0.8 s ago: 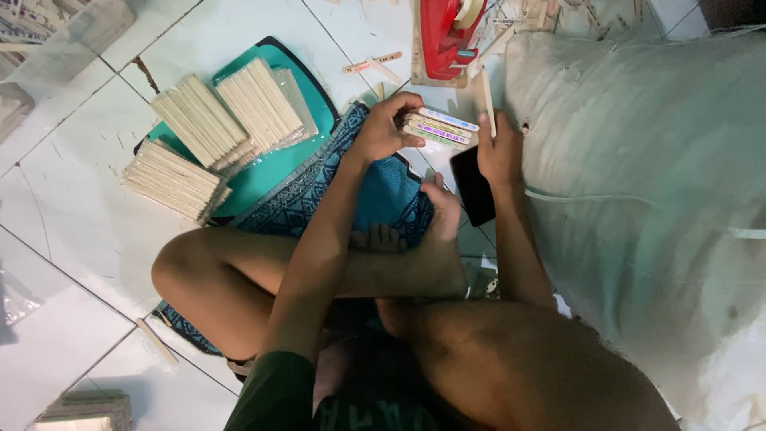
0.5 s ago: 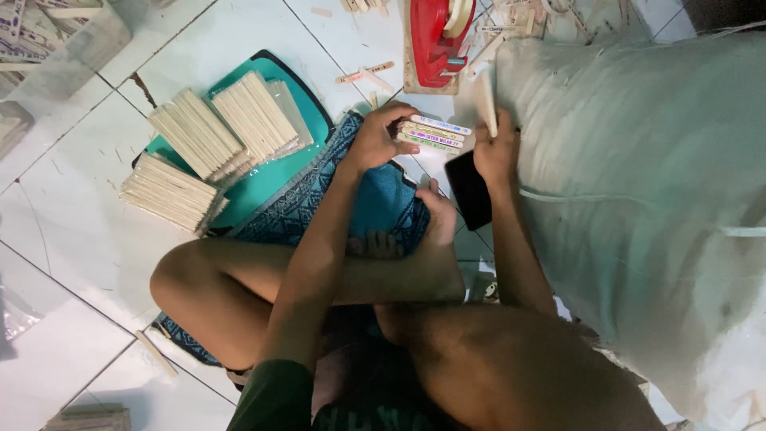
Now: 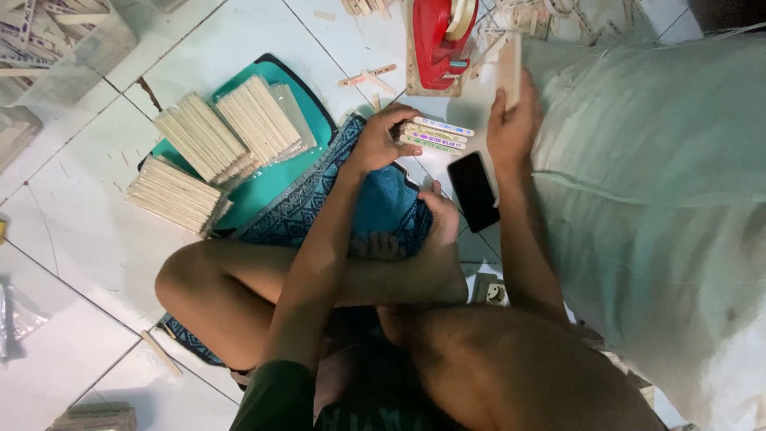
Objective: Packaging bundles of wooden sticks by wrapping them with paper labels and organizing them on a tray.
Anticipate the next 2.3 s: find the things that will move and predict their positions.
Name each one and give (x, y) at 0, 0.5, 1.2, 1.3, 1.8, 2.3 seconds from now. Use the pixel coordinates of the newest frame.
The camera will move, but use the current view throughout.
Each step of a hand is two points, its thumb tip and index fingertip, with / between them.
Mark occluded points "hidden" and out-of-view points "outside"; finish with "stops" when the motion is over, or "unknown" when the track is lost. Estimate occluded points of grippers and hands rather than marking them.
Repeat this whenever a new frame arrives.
flat pack of plain wooden sticks: (510, 71) (480, 86) stops
left hand: (419, 157)/(422, 117) (426, 154)/(422, 120) (423, 154)/(416, 116) (423, 154)/(415, 118) (428, 150)/(424, 111) (426, 143)/(422, 107)
right hand: (498, 95)/(519, 70) (473, 126)/(465, 117) (427, 155)/(446, 123) (428, 154)/(445, 125) (429, 153)/(445, 124) (448, 125)/(445, 100)

